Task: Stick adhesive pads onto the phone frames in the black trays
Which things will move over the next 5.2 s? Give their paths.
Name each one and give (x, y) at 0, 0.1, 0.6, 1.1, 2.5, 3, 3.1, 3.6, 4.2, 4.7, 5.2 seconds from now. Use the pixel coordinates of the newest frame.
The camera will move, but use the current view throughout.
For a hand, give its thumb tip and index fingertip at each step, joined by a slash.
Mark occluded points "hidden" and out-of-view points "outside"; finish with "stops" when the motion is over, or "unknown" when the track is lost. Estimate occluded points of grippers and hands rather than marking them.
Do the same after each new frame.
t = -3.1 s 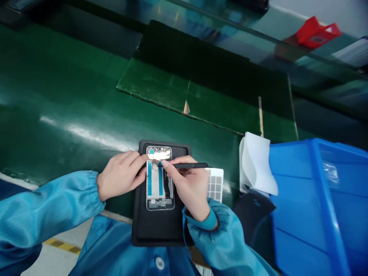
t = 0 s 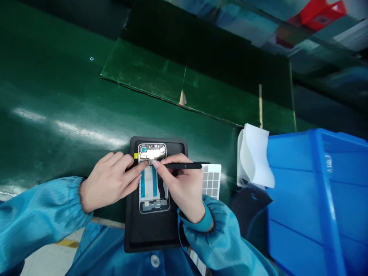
black tweezers: (179, 165) (178, 165) (184, 162) (183, 161) (222, 253) (284, 250) (273, 233) (227, 151) (230, 154) (231, 156) (257, 145)
black tray with phone frame: (156, 193) (156, 193) (155, 192) (153, 194) (45, 122) stops
sheet of grey adhesive pads: (210, 182) (210, 182) (210, 182) (210, 182) (207, 187) (198, 162) (198, 163) (199, 173) (200, 172) (199, 172) (196, 170)
left hand: (139, 175)/(145, 163) (139, 175)/(145, 163) (136, 181)/(149, 169) (136, 179)/(142, 163) (180, 160)/(176, 151) (184, 128)/(179, 127) (185, 127)/(181, 127) (186, 131)/(186, 131) (187, 132)/(183, 132) (186, 132)/(184, 133) (183, 131)/(183, 133)
right hand: (156, 162)/(161, 164) (157, 161)/(162, 163) (162, 157)/(168, 159) (163, 157)/(167, 157) outside/(178, 254) (261, 229)/(257, 220) (252, 215)/(244, 204) (227, 143)/(216, 137) (221, 144)/(217, 138) (231, 148)/(223, 142) (245, 152)/(246, 144)

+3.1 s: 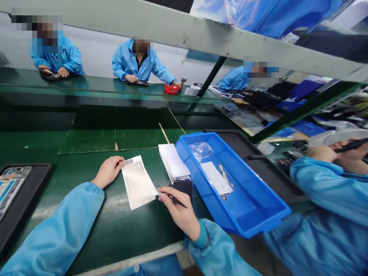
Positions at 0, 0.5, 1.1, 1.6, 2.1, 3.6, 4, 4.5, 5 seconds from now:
black tweezers: (174, 199) (147, 166) (152, 167) (151, 168) (170, 156) (169, 146) (170, 149) (173, 148) (169, 140)
right hand: (162, 194)/(158, 190) (143, 162)/(140, 161) (144, 163)/(143, 161) (149, 163)/(145, 162) (168, 163)/(166, 158) (166, 156)/(165, 150) (165, 161)/(166, 156) (170, 160)/(169, 156) (165, 150)/(164, 147)

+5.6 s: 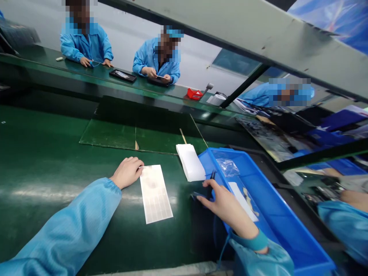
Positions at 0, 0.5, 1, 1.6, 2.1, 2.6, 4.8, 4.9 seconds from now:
black tweezers: (211, 182) (195, 183) (175, 177) (162, 178) (172, 176) (168, 176) hidden hidden
sheet of grey adhesive pads: (155, 193) (154, 193) (154, 191) (155, 194) (157, 197) (155, 196) (152, 179) (153, 182)
right hand: (201, 194)/(204, 187) (204, 198)/(196, 193) (173, 181)/(168, 174) (158, 176)/(151, 176) (164, 173)/(163, 172) (162, 172)/(158, 171) unknown

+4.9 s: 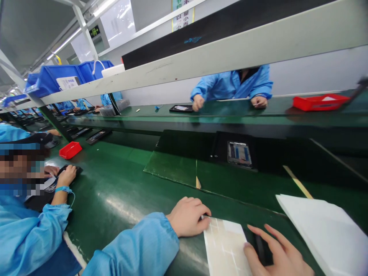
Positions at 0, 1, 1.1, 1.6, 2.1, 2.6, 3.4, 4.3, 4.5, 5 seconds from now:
black tweezers: hidden (262, 229) (265, 230) (265, 245) (276, 248) (294, 259) (246, 230) stops
black tray with phone frame: (236, 153) (247, 154) (249, 156) (202, 165) (166, 166) (163, 257) (165, 259) stops
sheet of grey adhesive pads: (227, 252) outside outside outside outside outside outside stops
left hand: (208, 221)/(208, 216) (224, 169)/(221, 164) (220, 168)/(218, 164) (183, 163)/(178, 159) (146, 162)/(146, 155) (168, 202)/(177, 196) (213, 231)/(210, 222) stops

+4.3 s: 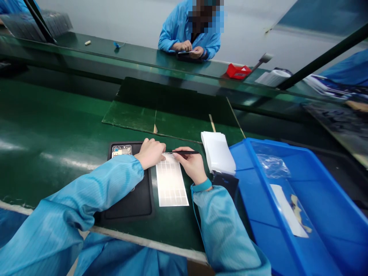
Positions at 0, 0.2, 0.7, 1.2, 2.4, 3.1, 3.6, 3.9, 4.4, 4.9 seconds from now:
black tweezers: (183, 153) (184, 152) (183, 152) (192, 154) (192, 158) (200, 155) (168, 159) (149, 161) stops
black tray with phone frame: (129, 182) (129, 182) (129, 182) (129, 182) (129, 182) (127, 179) (143, 192) (143, 193) stops
sheet of grey adhesive pads: (171, 180) (171, 180) (171, 180) (171, 181) (173, 183) (172, 171) stops
small grey adhesive pad: hidden hidden hidden (169, 156) (172, 160) (176, 156) (144, 165) (130, 166) stops
left hand: (164, 159)/(162, 153) (164, 159)/(162, 153) (164, 159)/(162, 153) (164, 157)/(164, 151) (170, 158)/(167, 159) (118, 141)/(115, 139) (125, 153)/(120, 153) (121, 161)/(122, 159) (124, 169)/(126, 169) (124, 169)/(125, 170)
right hand: (174, 153)/(175, 151) (174, 153)/(175, 151) (174, 153)/(175, 151) (180, 154)/(182, 152) (179, 159)/(180, 156) (185, 154)/(188, 153) (152, 161)/(158, 159) (134, 164)/(141, 164) stops

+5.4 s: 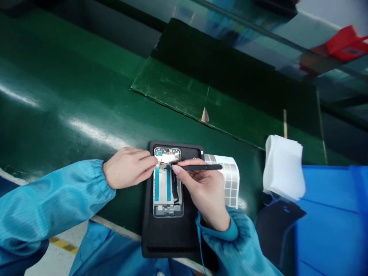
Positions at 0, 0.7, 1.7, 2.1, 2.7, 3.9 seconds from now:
left hand: (155, 166)/(154, 164) (155, 166)/(154, 163) (156, 166)/(154, 164) (156, 166)/(155, 164) (156, 166)/(155, 163) (157, 175)/(160, 168)

